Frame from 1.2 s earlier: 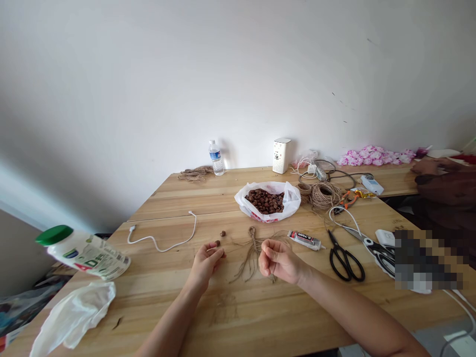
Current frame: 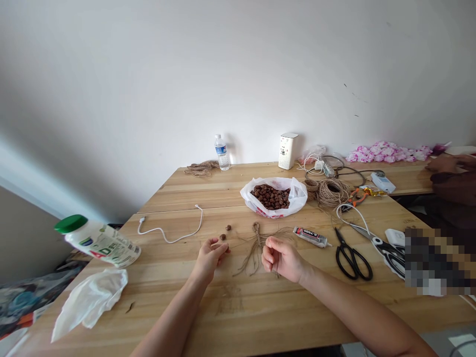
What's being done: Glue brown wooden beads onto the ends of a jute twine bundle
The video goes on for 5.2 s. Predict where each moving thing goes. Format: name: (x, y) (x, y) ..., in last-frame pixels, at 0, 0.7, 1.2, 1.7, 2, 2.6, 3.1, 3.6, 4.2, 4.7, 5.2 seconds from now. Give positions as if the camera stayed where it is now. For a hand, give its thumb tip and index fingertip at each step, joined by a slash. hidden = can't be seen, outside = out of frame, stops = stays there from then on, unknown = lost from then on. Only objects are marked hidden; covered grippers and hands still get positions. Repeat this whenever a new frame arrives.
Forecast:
round brown wooden bead: (228, 250) (224, 243) (227, 241) stops
left hand: (229, 241)/(218, 241) (226, 246)/(226, 239) (226, 244)/(228, 241) (245, 259)/(249, 254) (246, 260)/(252, 256) (244, 258)/(247, 262) (232, 246)/(233, 257) (243, 263)/(244, 272) (241, 259)/(243, 265) (240, 259)/(243, 266) (238, 250)/(237, 264)
right hand: (270, 239)/(273, 249) (267, 243)/(272, 252) (259, 249)/(264, 258) (263, 250)/(256, 255) (254, 258)/(246, 261) (252, 274)/(243, 259) (260, 266)/(252, 250) (258, 263)/(260, 250) (258, 266)/(258, 249) (262, 275)/(266, 272) (276, 208)/(273, 207)

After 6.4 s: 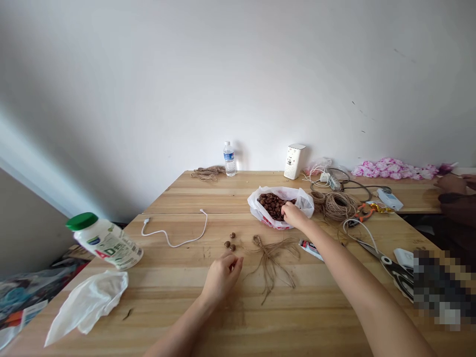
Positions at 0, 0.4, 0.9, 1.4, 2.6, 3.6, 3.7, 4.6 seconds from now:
hollow brown bead half: hidden hidden (272, 213) (259, 288) (264, 281) (261, 278) stops
hollow brown bead half: hidden hidden hidden hidden (271, 280) (263, 278) (262, 279) (291, 273)
left hand: (241, 258)/(234, 274) (240, 259)/(235, 274) (238, 254)/(242, 249) (257, 300)/(270, 282) (262, 287)/(267, 273) (259, 287)/(264, 270) stops
right hand: (286, 214)/(282, 215) (285, 216)/(283, 218) (276, 216)/(270, 215) (264, 291)/(248, 279) (274, 284)/(269, 278) (266, 282)/(262, 276) (266, 283)/(263, 277) (292, 274)/(294, 277)

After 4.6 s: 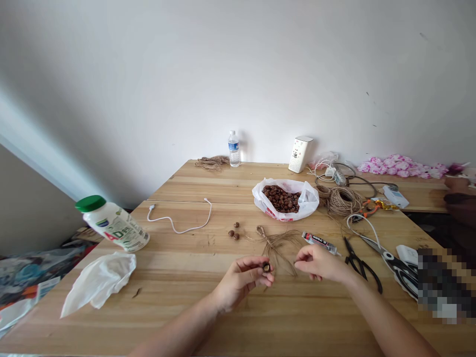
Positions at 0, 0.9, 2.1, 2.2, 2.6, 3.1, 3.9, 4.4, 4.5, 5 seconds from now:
glue tube: (320, 241) (323, 236) (286, 238) (287, 238) (288, 239) (290, 240) (296, 240) stops
hollow brown bead half: (296, 264) (316, 262) stops
left hand: (264, 272)/(269, 262) (262, 267)/(264, 252) (267, 270)/(271, 264) stops
right hand: (296, 265)/(297, 267) (330, 242)/(325, 240) (279, 221)/(277, 240) (280, 221)/(278, 241) (279, 223)/(279, 242) (279, 224)/(279, 242) stops

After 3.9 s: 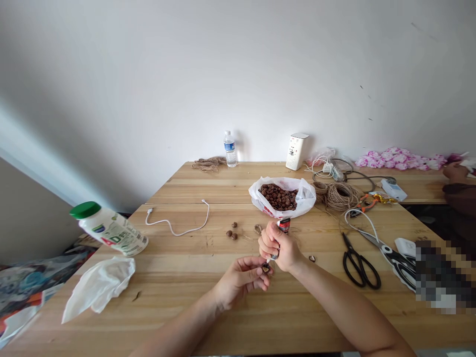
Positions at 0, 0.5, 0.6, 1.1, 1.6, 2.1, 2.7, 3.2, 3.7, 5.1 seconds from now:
glue tube: (279, 237) (278, 237) (278, 237) (278, 237) (277, 237) (278, 238) (276, 241) (278, 241) (276, 243) (313, 237)
left hand: (263, 271)/(268, 265) (263, 271)/(268, 265) (264, 271)/(268, 265) (264, 270)/(268, 262) (261, 268)/(266, 260) (262, 269)/(267, 262) (262, 268)/(267, 267) (261, 269)/(267, 266) (264, 271)/(268, 270) (256, 279)/(263, 270)
right hand: (273, 223)/(276, 242) (271, 225)/(275, 243) (271, 225)/(275, 243) (271, 225)/(275, 243) (272, 226)/(275, 243) (272, 226)/(276, 244) (267, 231)/(272, 251) (268, 232)/(274, 249) (264, 233)/(270, 250) (314, 232)/(316, 229)

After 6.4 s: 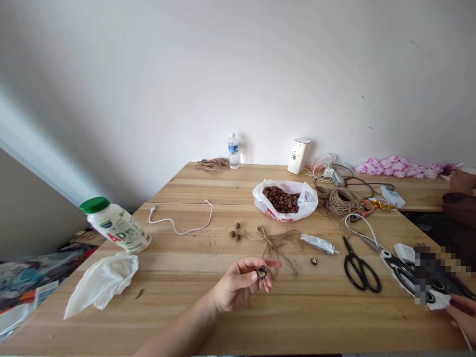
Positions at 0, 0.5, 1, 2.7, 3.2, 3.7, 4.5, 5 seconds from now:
hollow brown bead half: (262, 272) (262, 272) (266, 278) (244, 241) (243, 242) (246, 245) (247, 251) (247, 252)
white tissue: hidden (418, 292) (424, 258) (390, 246) stops
left hand: (258, 276)/(266, 267) (258, 276)/(266, 267) (262, 282)/(270, 272) (242, 245)/(246, 239) (241, 244)/(243, 239) (245, 249)/(247, 242) (249, 253)/(250, 247) (249, 255)/(249, 249)

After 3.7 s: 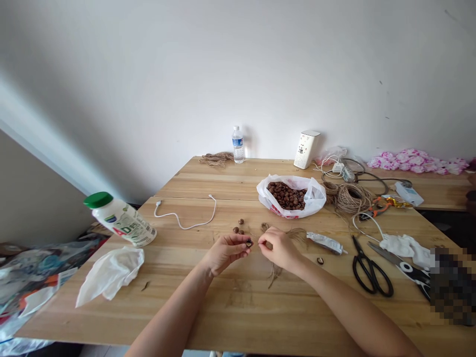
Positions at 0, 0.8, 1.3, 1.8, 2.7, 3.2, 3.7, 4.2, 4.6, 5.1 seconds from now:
hollow brown bead half: (320, 261) (320, 261) (320, 261) (320, 261) (320, 261) (322, 261) (309, 254) (291, 248) (288, 248) (291, 250)
right hand: (263, 244)/(260, 247) (261, 245)/(257, 248) (261, 247)/(257, 250) (260, 251)/(255, 250) (292, 223)/(287, 219) (324, 265)/(314, 262) (305, 257)/(302, 253) (293, 252)/(284, 244) (287, 250)/(284, 247) (291, 250)/(289, 249)

